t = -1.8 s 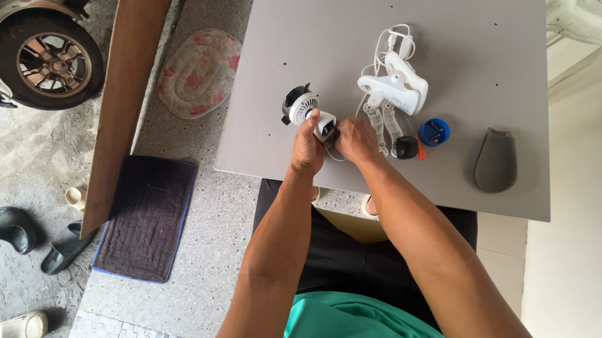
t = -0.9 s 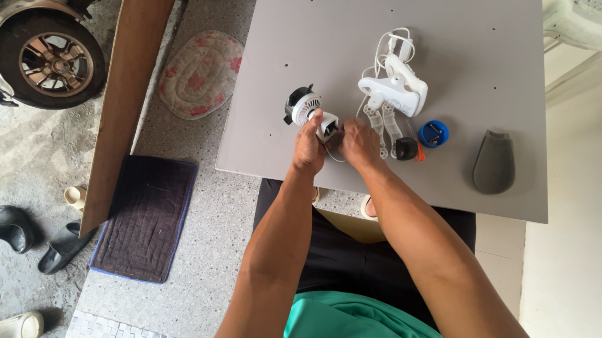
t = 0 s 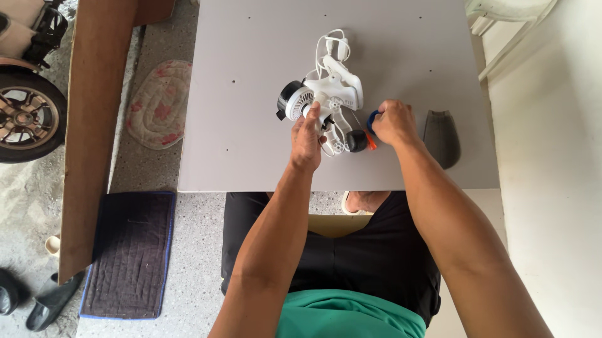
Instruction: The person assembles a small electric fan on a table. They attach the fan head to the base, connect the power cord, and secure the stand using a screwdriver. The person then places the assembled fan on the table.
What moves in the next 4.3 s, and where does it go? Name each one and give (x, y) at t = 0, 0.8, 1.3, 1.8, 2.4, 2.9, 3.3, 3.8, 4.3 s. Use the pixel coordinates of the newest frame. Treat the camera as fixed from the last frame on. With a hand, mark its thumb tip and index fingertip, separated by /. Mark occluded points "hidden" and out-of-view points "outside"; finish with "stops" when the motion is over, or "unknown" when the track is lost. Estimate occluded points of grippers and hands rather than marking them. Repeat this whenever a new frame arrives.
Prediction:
white and black fan motor head with cord: (300, 104) (286, 115) (284, 113) (287, 116) (283, 111) (282, 111) (282, 112) (281, 108) (290, 109)
left hand: (314, 107)/(320, 112) (292, 112)/(303, 115) (298, 114)/(304, 116) (309, 111)/(310, 121) (305, 103)/(307, 118) (305, 106)/(303, 124) (305, 106)/(305, 124) (301, 105)/(303, 117) (310, 114)/(312, 117)
right hand: (380, 117)/(380, 112) (315, 129)/(317, 123) (314, 130)/(318, 128) (321, 127)/(321, 130) (314, 124)/(312, 123) (315, 136)/(315, 137) (315, 134)/(316, 134) (328, 133)/(328, 127) (367, 144)/(371, 135)

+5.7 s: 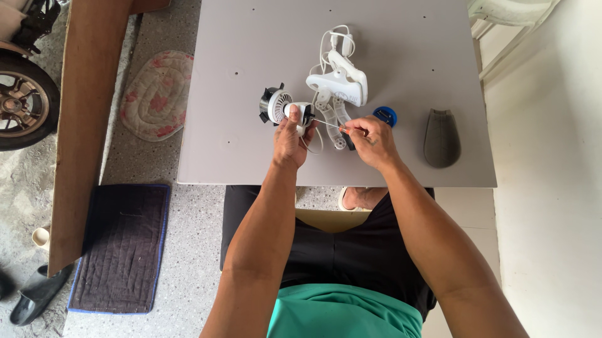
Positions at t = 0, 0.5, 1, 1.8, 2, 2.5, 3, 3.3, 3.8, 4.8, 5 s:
white and black fan motor head with cord: (281, 106) (286, 108) (281, 109) (265, 112) (270, 112) (278, 112) (281, 111) (278, 111) (287, 96) (283, 107) (283, 107)
left hand: (293, 108)/(301, 111) (299, 110)/(307, 112) (296, 109)/(303, 111) (285, 113)/(287, 114) (290, 114)/(293, 116) (294, 107)/(299, 120) (300, 108)/(302, 122) (296, 107)/(300, 118) (307, 111)/(304, 105) (299, 108)/(301, 110) (300, 107)/(302, 110)
right hand: (352, 129)/(348, 125) (347, 119)/(349, 129) (344, 117)/(346, 121) (319, 136)/(326, 131) (316, 136)/(322, 132) (309, 130)/(312, 132) (312, 133)/(315, 134) (311, 127)/(313, 127) (316, 118)/(312, 116) (320, 128)/(322, 129) (323, 126)/(325, 128)

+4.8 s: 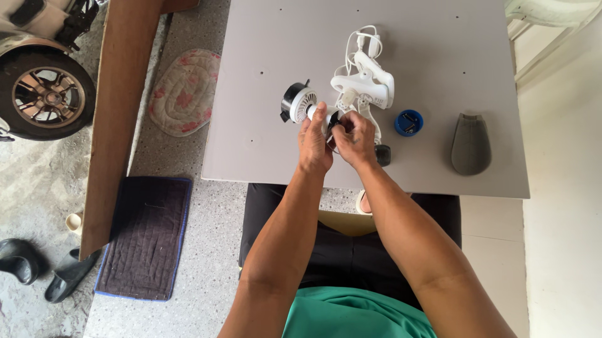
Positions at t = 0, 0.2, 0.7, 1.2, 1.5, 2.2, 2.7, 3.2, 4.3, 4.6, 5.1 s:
white and black fan motor head with cord: (304, 105) (304, 106) (321, 101) (322, 102) (322, 105) (326, 108) (325, 112) (315, 109) (306, 108) stops
black plastic cap: (383, 155) (383, 155) (383, 155) (383, 155) (383, 155) (383, 155) (383, 155) (383, 155) (390, 142) (410, 146) (424, 134)
left hand: (320, 107)/(322, 109) (321, 106)/(323, 109) (340, 106)/(340, 111) (341, 106)/(339, 110) (340, 109)/(339, 113) (328, 104)/(342, 120) (328, 106)/(340, 117) (320, 102)/(333, 115) (321, 110)/(326, 115) stops
right hand: (340, 128)/(342, 129) (343, 126)/(345, 129) (393, 125)/(397, 130) (411, 123)/(412, 130) (410, 124)/(412, 128) (366, 130)/(373, 120) (340, 124)/(344, 111) (356, 121)/(352, 111) (379, 149)/(398, 133) (400, 151)/(424, 140) (370, 138)/(376, 135)

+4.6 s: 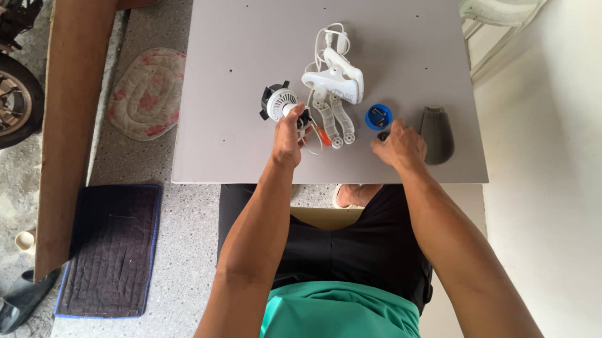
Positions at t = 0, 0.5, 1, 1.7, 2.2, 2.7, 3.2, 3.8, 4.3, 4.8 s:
white and black fan motor head with cord: (284, 105) (284, 104) (285, 105) (282, 106) (279, 104) (269, 100) (282, 104) (284, 106) (271, 93) (278, 92)
orange-handled screwdriver: (324, 137) (324, 137) hidden hidden (336, 134) (331, 142) (348, 131) (368, 117) (346, 131) (364, 83)
black plastic cap: (384, 137) (396, 124) stops
left hand: (300, 107)/(303, 111) (300, 107)/(304, 111) (293, 112)/(300, 114) (290, 117)/(293, 117) (300, 115)/(294, 119) (282, 101)/(285, 112) (304, 110)/(302, 110) (313, 117)/(300, 118) (298, 128)/(263, 106) (299, 132)/(265, 107)
right hand: (375, 143)/(396, 132) (346, 131)/(351, 128) (327, 138)/(329, 130) (329, 145)/(331, 132) (336, 143)/(339, 134) (332, 148)/(335, 140) (353, 133)/(359, 126) (366, 123)/(370, 110) (347, 132)/(348, 128) (342, 96)/(356, 86)

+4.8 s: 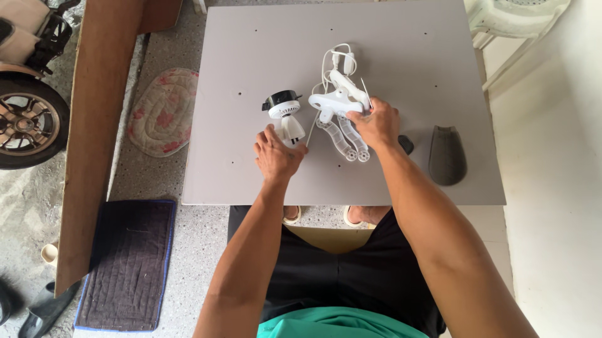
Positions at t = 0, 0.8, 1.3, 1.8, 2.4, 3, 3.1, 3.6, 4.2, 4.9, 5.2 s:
white and black fan motor head with cord: (284, 112) (285, 110) (285, 110) (285, 110) (286, 109) (306, 112) stops
white clamp base: (342, 98) (402, 82) (394, 87) stops
orange-handled screwdriver: (370, 103) (430, 108) (402, 117) (371, 126) (343, 146) (332, 133) (328, 131) (332, 133) (351, 146) (371, 160) (373, 151)
left hand: (305, 151)/(271, 126) (322, 145)/(305, 119) (342, 156)/(335, 134) (354, 176)/(352, 140) (298, 126)/(273, 122) (310, 128)/(321, 126) (311, 127)/(321, 126) (310, 138)/(318, 137) (326, 160)/(322, 154) (332, 162)/(328, 164) (346, 165)/(331, 150)
right hand: (348, 115)/(363, 105) (412, 98)/(409, 104) (412, 101)/(421, 105) (363, 130)/(366, 134) (337, 151)/(340, 149) (315, 132)/(322, 115) (314, 130)/(320, 114) (319, 134)/(323, 129) (359, 160)/(357, 148) (372, 167)/(371, 156) (372, 161)/(373, 149)

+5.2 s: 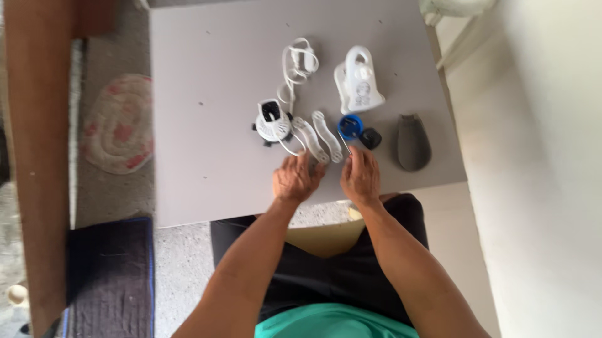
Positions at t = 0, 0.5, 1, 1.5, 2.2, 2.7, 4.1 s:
stack of dark gray fan blades: (412, 143) (412, 143) (414, 142) (401, 137) (343, 150) (413, 146) (407, 143)
curved white plastic bracket arm: (309, 139) (320, 132) (321, 130) (321, 130) (321, 130) (321, 130) (314, 137)
left hand: (324, 164)/(307, 150) (342, 155)/(323, 133) (348, 155)/(330, 136) (371, 147)/(354, 129) (346, 148)/(338, 138) (329, 143)/(330, 136) (318, 146)/(303, 139)
right hand: (350, 159)/(350, 147) (348, 159)/(355, 141) (402, 140)/(436, 122) (400, 129)/(407, 118) (353, 146)/(353, 132) (427, 142)/(433, 127) (325, 157)/(323, 150)

